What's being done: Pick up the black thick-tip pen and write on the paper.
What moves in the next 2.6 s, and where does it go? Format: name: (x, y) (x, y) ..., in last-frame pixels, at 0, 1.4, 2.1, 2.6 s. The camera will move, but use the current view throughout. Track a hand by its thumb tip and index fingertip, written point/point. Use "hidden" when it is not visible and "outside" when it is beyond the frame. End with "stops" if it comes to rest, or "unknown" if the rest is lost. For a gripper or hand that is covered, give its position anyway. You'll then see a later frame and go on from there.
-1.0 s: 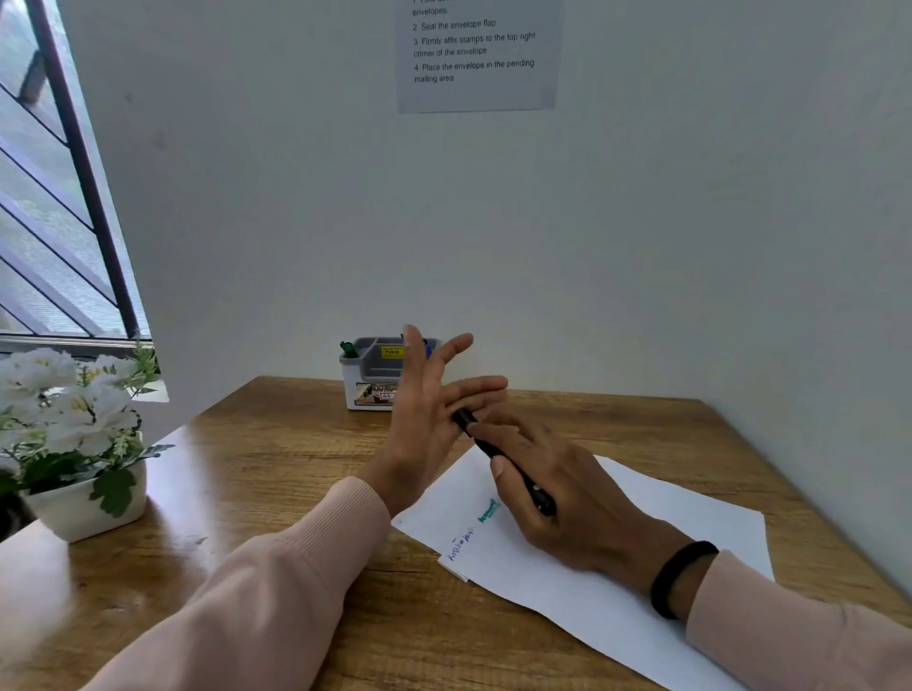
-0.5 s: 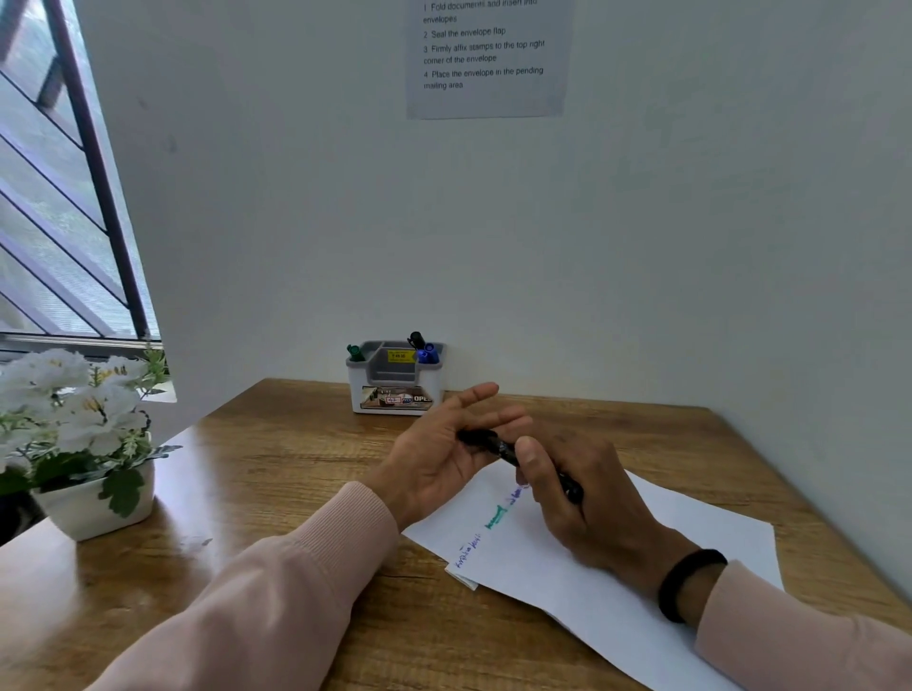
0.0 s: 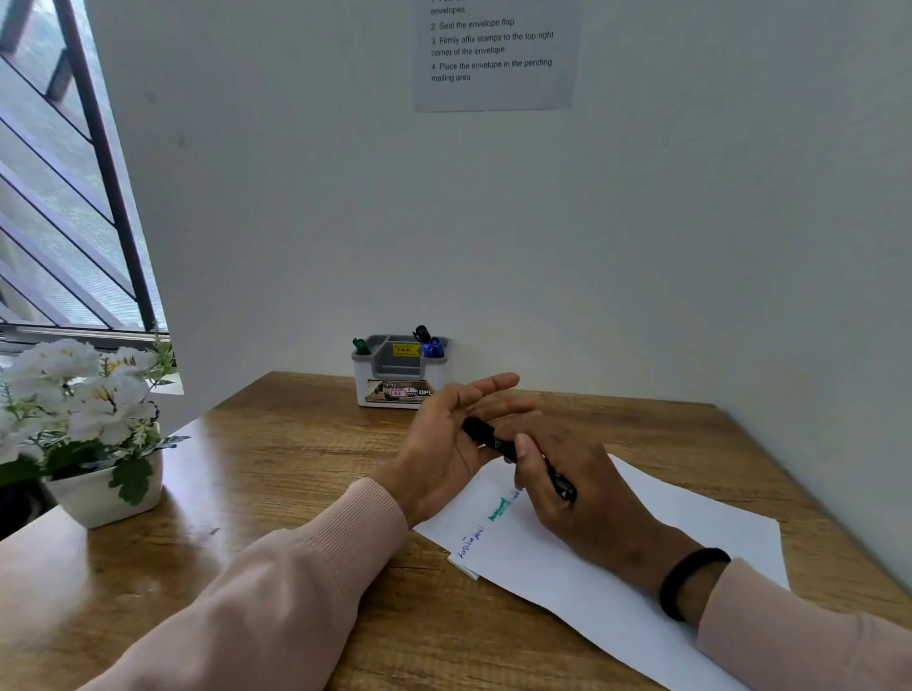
black thick-tip pen: (519, 456) (499, 390) (352, 322) (363, 337)
left hand: (476, 394)/(511, 381) (471, 371)/(473, 375) (346, 307)/(335, 303) (436, 371)/(430, 376)
right hand: (518, 436)/(496, 433) (542, 421)/(579, 364) (539, 451)/(548, 423) (536, 452)/(541, 441)

